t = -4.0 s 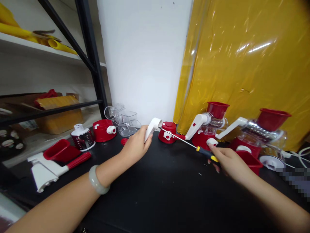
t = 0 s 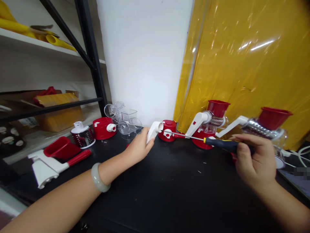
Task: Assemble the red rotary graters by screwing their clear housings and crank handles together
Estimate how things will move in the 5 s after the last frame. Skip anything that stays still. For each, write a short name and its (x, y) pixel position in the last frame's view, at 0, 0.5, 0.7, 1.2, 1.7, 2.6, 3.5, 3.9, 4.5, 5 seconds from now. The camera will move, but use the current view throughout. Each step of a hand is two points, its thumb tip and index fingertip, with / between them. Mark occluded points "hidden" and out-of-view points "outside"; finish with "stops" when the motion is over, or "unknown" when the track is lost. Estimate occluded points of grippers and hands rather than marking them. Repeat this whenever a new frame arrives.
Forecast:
white crank handle: (153, 131) (153, 130) (152, 129) (151, 128) (152, 128) (153, 129) (155, 132) (161, 134) stops
black and yellow screwdriver: (204, 140) (205, 140) (203, 137) (202, 135) (203, 135) (204, 137) (230, 148) (243, 149) (180, 130) (181, 131)
left hand: (154, 138)/(152, 134) (154, 138)/(152, 135) (153, 137)/(151, 133) (153, 136)/(150, 133) (153, 136)/(150, 132) (154, 137)/(151, 134) (153, 140)/(153, 135) (160, 143)/(158, 137) stops
right hand: (233, 143)/(232, 137) (244, 139)/(231, 134) (225, 148)/(243, 135) (226, 143)/(234, 135) (226, 137)/(229, 131) (235, 134)/(227, 132) (243, 129)/(247, 128) (228, 126)/(235, 117) (172, 138)/(171, 136) (173, 138)/(171, 136)

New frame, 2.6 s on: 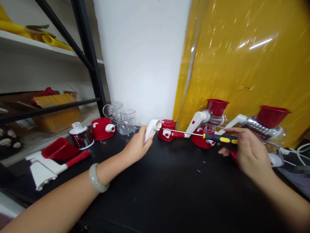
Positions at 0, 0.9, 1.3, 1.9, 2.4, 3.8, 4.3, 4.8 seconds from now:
white crank handle: (152, 129) (154, 132) (160, 134) (158, 133) (159, 135) (158, 140) stops
black and yellow screwdriver: (203, 136) (229, 147) (242, 147) (179, 130) (180, 130) (181, 130) (262, 127) (241, 127)
left hand: (153, 137)/(150, 133) (152, 140)/(152, 135) (159, 143)/(157, 137) (159, 142)/(157, 137) (160, 144)/(158, 139) (159, 148)/(160, 143) (159, 139)/(155, 143) (159, 141)/(153, 145)
right hand: (233, 133)/(226, 130) (242, 128)/(246, 126) (226, 124)/(234, 116) (171, 137)/(170, 136) (172, 137)/(170, 136) (178, 138)/(174, 135) outside unknown

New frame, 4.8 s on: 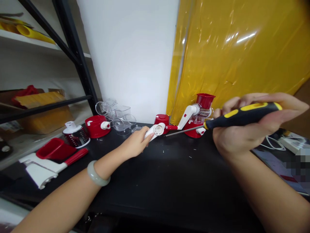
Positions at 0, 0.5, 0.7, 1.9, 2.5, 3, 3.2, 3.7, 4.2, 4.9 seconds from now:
white crank handle: (153, 132) (152, 131) (152, 131) (152, 131) (147, 128) stops
black and yellow screwdriver: (219, 118) (204, 119) (203, 119) (200, 120) (187, 122) (187, 120) (189, 122) (189, 117) stops
left hand: (155, 134)/(149, 138) (154, 132)/(149, 137) (154, 133)/(148, 138) (154, 133)/(149, 138) (150, 130)/(144, 134) (151, 131)/(146, 135) stops

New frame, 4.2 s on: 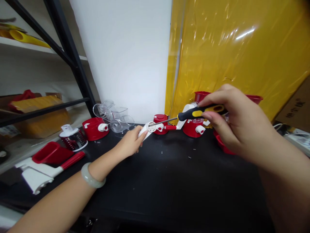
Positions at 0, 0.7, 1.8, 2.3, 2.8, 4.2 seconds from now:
right hand: (204, 114)/(204, 110) (209, 120)/(211, 110) (208, 122)/(203, 121) (204, 117)/(196, 111) (202, 118)/(198, 113) (201, 123)/(200, 105)

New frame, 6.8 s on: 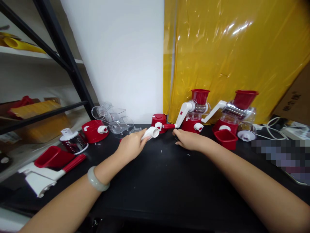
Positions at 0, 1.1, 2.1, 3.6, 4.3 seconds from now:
white crank handle: (150, 133) (154, 139) (156, 140) (154, 140) (155, 144)
left hand: (148, 137)/(147, 130) (156, 142)/(156, 134) (156, 142)/(155, 134) (157, 142)/(158, 133) (155, 150)/(156, 136)
right hand: (177, 144)/(174, 138) (160, 138)/(162, 139) (163, 140)/(163, 141) (160, 137)/(163, 138) (158, 143)/(161, 147)

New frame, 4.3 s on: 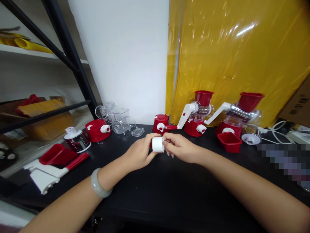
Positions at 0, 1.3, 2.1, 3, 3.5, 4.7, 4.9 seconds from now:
white crank handle: (157, 144) (153, 144) (149, 138) (146, 133) (147, 134) (143, 130) (143, 130)
small white crank cover plate: hidden (163, 141) (164, 133) (169, 137) (166, 141) hidden hidden
left hand: (158, 150)/(159, 137) (156, 148)/(160, 135) (153, 141)/(153, 131) (146, 127)/(144, 115) (147, 127)/(143, 117) (148, 133)/(139, 128) (148, 134)/(139, 127)
right hand: (161, 143)/(164, 148) (163, 138)/(168, 145) (166, 132)/(172, 139) (169, 140)/(172, 142) (167, 137)/(166, 136) (151, 136)/(148, 137) (151, 137)/(149, 137)

